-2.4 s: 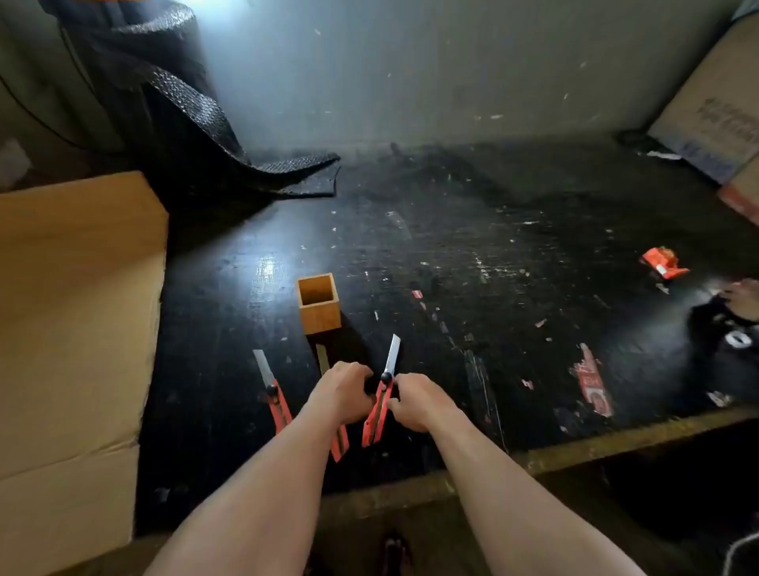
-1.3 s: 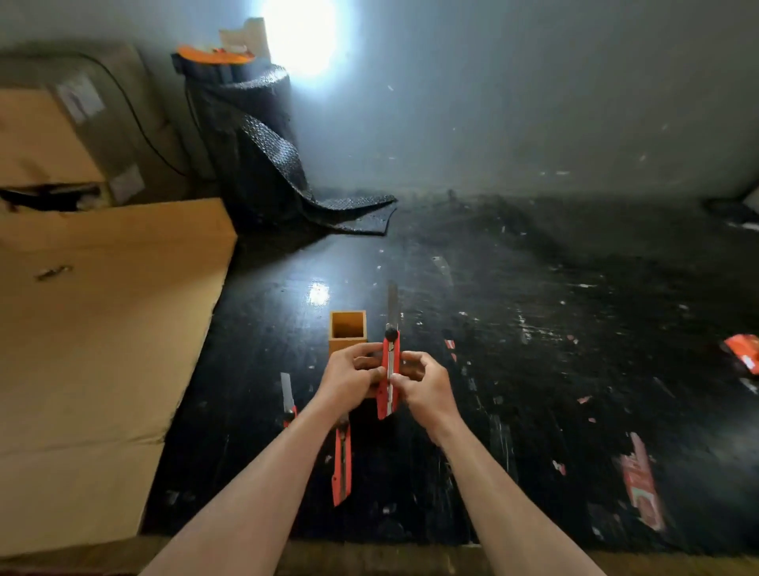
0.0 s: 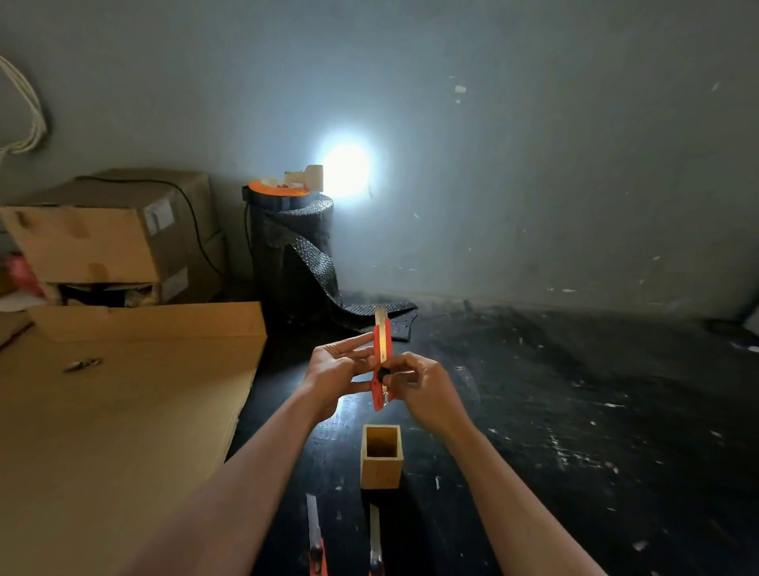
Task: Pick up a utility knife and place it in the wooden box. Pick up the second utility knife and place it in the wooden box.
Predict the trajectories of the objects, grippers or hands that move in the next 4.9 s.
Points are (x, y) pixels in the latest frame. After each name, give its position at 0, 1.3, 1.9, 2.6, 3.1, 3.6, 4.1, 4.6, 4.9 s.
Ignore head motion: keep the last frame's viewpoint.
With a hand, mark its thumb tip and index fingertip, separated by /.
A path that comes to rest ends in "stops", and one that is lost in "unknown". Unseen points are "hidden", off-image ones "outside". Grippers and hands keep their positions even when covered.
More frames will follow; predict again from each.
red utility knife: (382, 361) (382, 342) (385, 361) (391, 414) (389, 425) (392, 431) stops
red utility knife: (376, 565) (376, 565) (376, 565) (376, 565) (376, 565) (376, 565) outside (395, 554) (403, 469)
left hand: (377, 363)/(380, 340) (375, 344)/(376, 322) (378, 367)/(382, 343) (389, 454)/(368, 418) (381, 456)/(375, 422) (371, 498)/(367, 471) outside (385, 553)/(387, 524) (390, 471)/(393, 440)
right hand: (389, 372)/(383, 367) (379, 369)/(385, 357) (379, 379)/(388, 374) (395, 409)/(394, 406) (399, 418)/(394, 413) (399, 484)/(403, 465) outside (395, 557)/(396, 530) (411, 468)/(407, 443)

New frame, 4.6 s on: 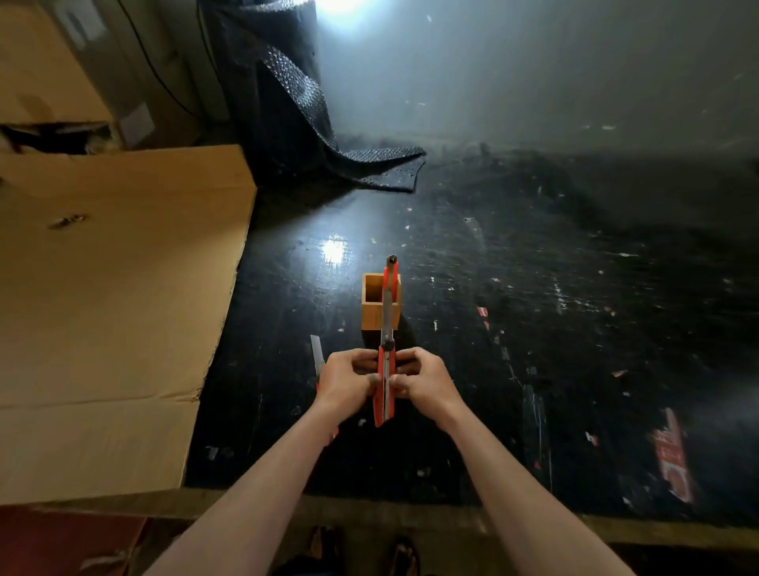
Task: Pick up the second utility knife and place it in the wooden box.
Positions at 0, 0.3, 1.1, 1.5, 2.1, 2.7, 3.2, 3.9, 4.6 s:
red utility knife: (385, 380) (393, 307) (391, 198) (388, 180) (389, 179) (389, 176) (387, 178) (384, 205) (372, 253)
left hand: (381, 378)/(384, 356) (385, 311)/(389, 283) (374, 222)/(393, 185) (376, 202)/(387, 164) (378, 204)/(389, 167) (379, 198)/(385, 161) (379, 200)/(385, 165) (378, 225)/(382, 196) (376, 301)/(371, 269)
right hand: (391, 381)/(393, 360) (407, 309)/(403, 286) (399, 163)/(395, 159) (393, 187)/(392, 180) (391, 228)/(391, 216) (387, 221)/(390, 207) (384, 225)/(387, 211) (387, 208)/(391, 190) (377, 257)/(378, 255)

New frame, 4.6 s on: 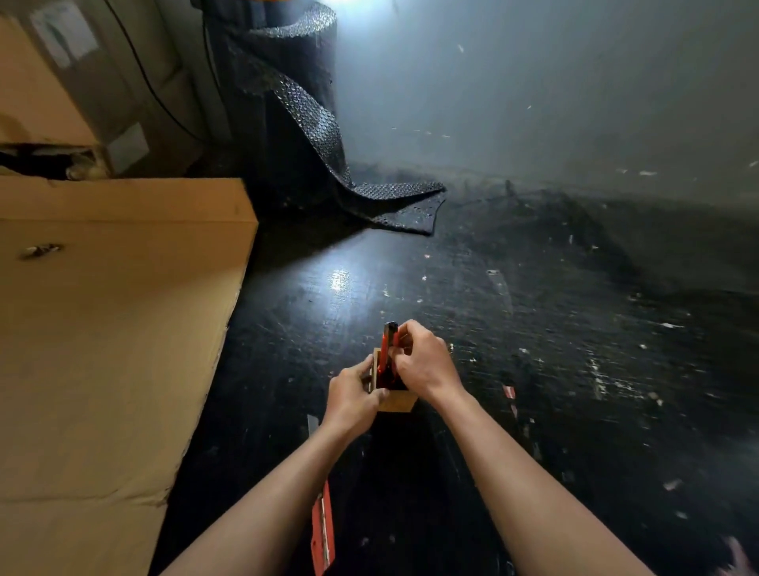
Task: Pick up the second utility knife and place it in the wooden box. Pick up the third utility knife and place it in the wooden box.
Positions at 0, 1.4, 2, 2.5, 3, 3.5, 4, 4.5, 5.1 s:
red utility knife: (323, 523) (314, 535) (356, 434) (423, 356) (446, 323) (450, 313) (443, 302) (445, 292) (449, 294)
left hand: (388, 396)/(383, 352) (313, 530)/(314, 506) (348, 431)/(354, 397) (402, 353)/(411, 304) (421, 327)/(435, 275) (430, 318)/(441, 273) (426, 295)/(437, 259) (425, 286)/(438, 250) (429, 287)/(437, 247)
right hand: (392, 345)/(393, 342) (312, 540)/(313, 522) (362, 446)/(371, 408) (434, 317)/(428, 275) (439, 301)/(435, 289) (443, 316)/(437, 301) (436, 313)/(430, 298) (424, 326)/(438, 312) (427, 324)/(442, 317)

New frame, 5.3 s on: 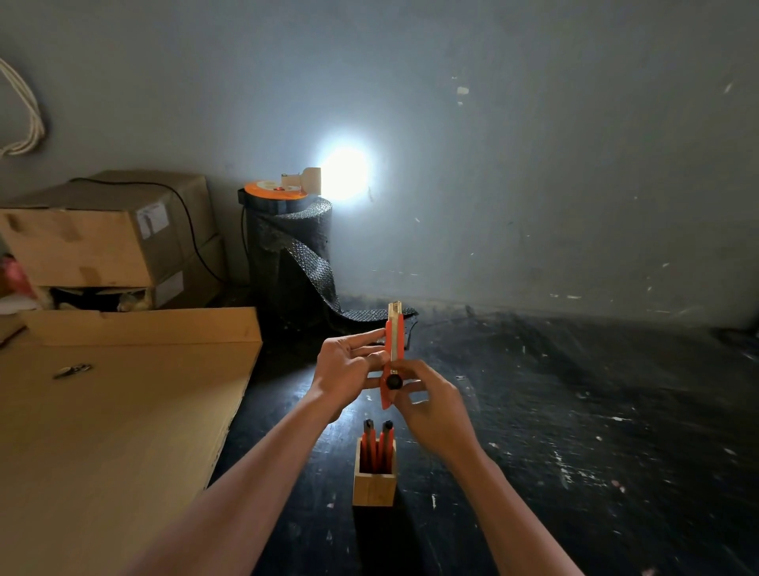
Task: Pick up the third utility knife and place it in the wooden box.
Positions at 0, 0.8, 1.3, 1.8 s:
red utility knife: (393, 354) (390, 365) (391, 411) (384, 445)
left hand: (388, 359)/(391, 333) (384, 370)/(389, 341) (374, 451)/(359, 431) (373, 472)/(363, 450)
right hand: (389, 390)/(389, 369) (388, 367)/(399, 350) (395, 412)/(394, 406) (390, 442)/(386, 440)

